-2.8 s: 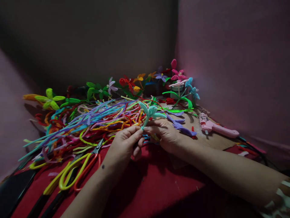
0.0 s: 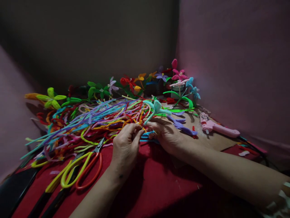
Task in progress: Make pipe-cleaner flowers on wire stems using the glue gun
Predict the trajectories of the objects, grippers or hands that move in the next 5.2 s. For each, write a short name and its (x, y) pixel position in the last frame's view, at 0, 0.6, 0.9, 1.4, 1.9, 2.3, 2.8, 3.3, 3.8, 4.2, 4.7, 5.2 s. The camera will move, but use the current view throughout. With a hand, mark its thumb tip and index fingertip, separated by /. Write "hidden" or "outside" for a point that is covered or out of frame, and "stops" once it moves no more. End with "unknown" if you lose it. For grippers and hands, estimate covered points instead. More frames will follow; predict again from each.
mint pipe-cleaner flower on wire stem: (155, 110) (154, 107) (152, 107) (153, 107) (154, 112) (151, 111) (152, 108) (152, 105) (153, 106) (155, 106) (152, 105) (154, 102)
left hand: (145, 131)/(145, 132) (145, 130)/(145, 133) (144, 128)/(143, 133) (147, 133)/(149, 141) (147, 132)/(149, 136) (147, 131)/(147, 138) (149, 132)/(147, 133) (146, 130)/(145, 137) (148, 133)/(149, 143) (148, 131)/(147, 136) (146, 129)/(145, 137) (147, 132)/(148, 140)
right hand: (149, 124)/(147, 122) (149, 123)/(145, 125) (146, 126)/(145, 130) (148, 127)/(143, 125) (146, 128)/(144, 129) (147, 127)/(143, 128) (146, 127)/(148, 128) (146, 128)/(143, 127) (147, 128)/(143, 130) (146, 127)/(144, 128) (148, 125)/(143, 122) (147, 126)/(143, 124)

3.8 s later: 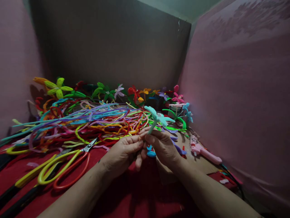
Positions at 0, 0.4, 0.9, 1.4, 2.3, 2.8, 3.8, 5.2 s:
left hand: (146, 141)/(145, 151) (145, 140)/(143, 145) (144, 138)/(142, 145) (145, 140)/(145, 148) (145, 140)/(146, 144) (147, 140)/(148, 152) (147, 142)/(145, 147) (145, 144)/(142, 144)
right hand: (146, 137)/(142, 138) (145, 136)/(142, 137) (147, 134)/(143, 131) (147, 134)/(143, 132) (147, 134)/(142, 130) (151, 137)/(143, 134) (146, 133)/(145, 133) (149, 131)/(146, 131)

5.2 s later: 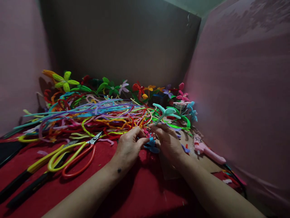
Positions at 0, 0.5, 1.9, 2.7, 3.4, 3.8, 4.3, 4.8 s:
mint pipe-cleaner flower on wire stem: (165, 114) (164, 115) (162, 111) (161, 113) (163, 112) (160, 109) (159, 110) (163, 111)
left hand: (150, 139)/(146, 139) (146, 137)/(146, 139) (152, 140)/(154, 147) (150, 136)/(149, 141) (152, 139)/(153, 142) (152, 139)/(155, 148) (152, 137)/(149, 140) (149, 134)/(149, 142)
right hand: (154, 127)/(151, 126) (152, 130)/(149, 129) (153, 132)/(148, 129) (151, 133)/(148, 129) (150, 131)/(145, 130) (152, 130)/(147, 128) (151, 130)/(148, 130) (152, 131)/(146, 128)

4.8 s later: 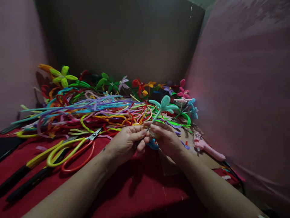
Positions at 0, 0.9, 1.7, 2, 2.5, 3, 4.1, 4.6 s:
mint pipe-cleaner flower on wire stem: (163, 107) (166, 107) (160, 107) (162, 107) (163, 108) (174, 102) (169, 103) (154, 110)
left hand: (149, 131)/(149, 139) (150, 133)/(152, 138) (148, 131)/(147, 136) (148, 130)/(149, 134) (149, 130)/(150, 138) (131, 118)/(130, 119) (142, 126)/(140, 128) (147, 141)/(143, 149)
right hand: (152, 128)/(146, 124) (152, 127)/(146, 123) (151, 126)/(145, 124) (151, 128)/(147, 125) (151, 127)/(151, 129) (162, 118)/(160, 118) (159, 122)/(157, 124) (148, 131)/(147, 134)

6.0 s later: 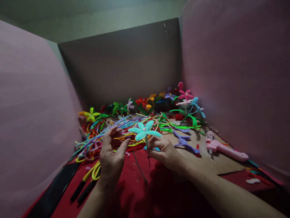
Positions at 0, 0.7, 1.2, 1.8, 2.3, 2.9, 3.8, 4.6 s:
mint pipe-cleaner flower on wire stem: (145, 133) (145, 135) (148, 135) (142, 142) (155, 126) (172, 129) (168, 135) (167, 136)
left hand: (130, 139)/(119, 126) (135, 142)/(138, 125) (136, 151)/(145, 135) (141, 151)/(145, 126) unknown
right hand: (148, 151)/(149, 156) (149, 152)/(148, 156) (149, 152)/(149, 157) (148, 156)/(149, 161) (162, 149)/(162, 155) (178, 144)/(181, 149) (182, 147)/(180, 150) (178, 150)/(180, 150)

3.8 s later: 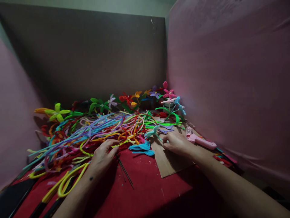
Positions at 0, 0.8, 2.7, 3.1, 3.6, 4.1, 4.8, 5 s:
bright green pipe-cleaner leaf: (167, 124) (167, 124) (170, 120) (165, 118) (164, 120) (171, 120) (150, 134) (141, 135)
left hand: (119, 146)/(120, 144) (118, 147)/(122, 145) (119, 147)/(122, 145) (119, 146)/(121, 144) (131, 149)/(133, 145) outside/(202, 185) (158, 148)/(158, 150) (154, 148)/(152, 150)
right hand: (167, 144)/(165, 147) (163, 146)/(164, 147) (181, 126)/(181, 126) (174, 133)/(175, 136) (164, 139)/(164, 137) (172, 139)/(171, 137) (157, 153)/(156, 156) (152, 153)/(151, 155)

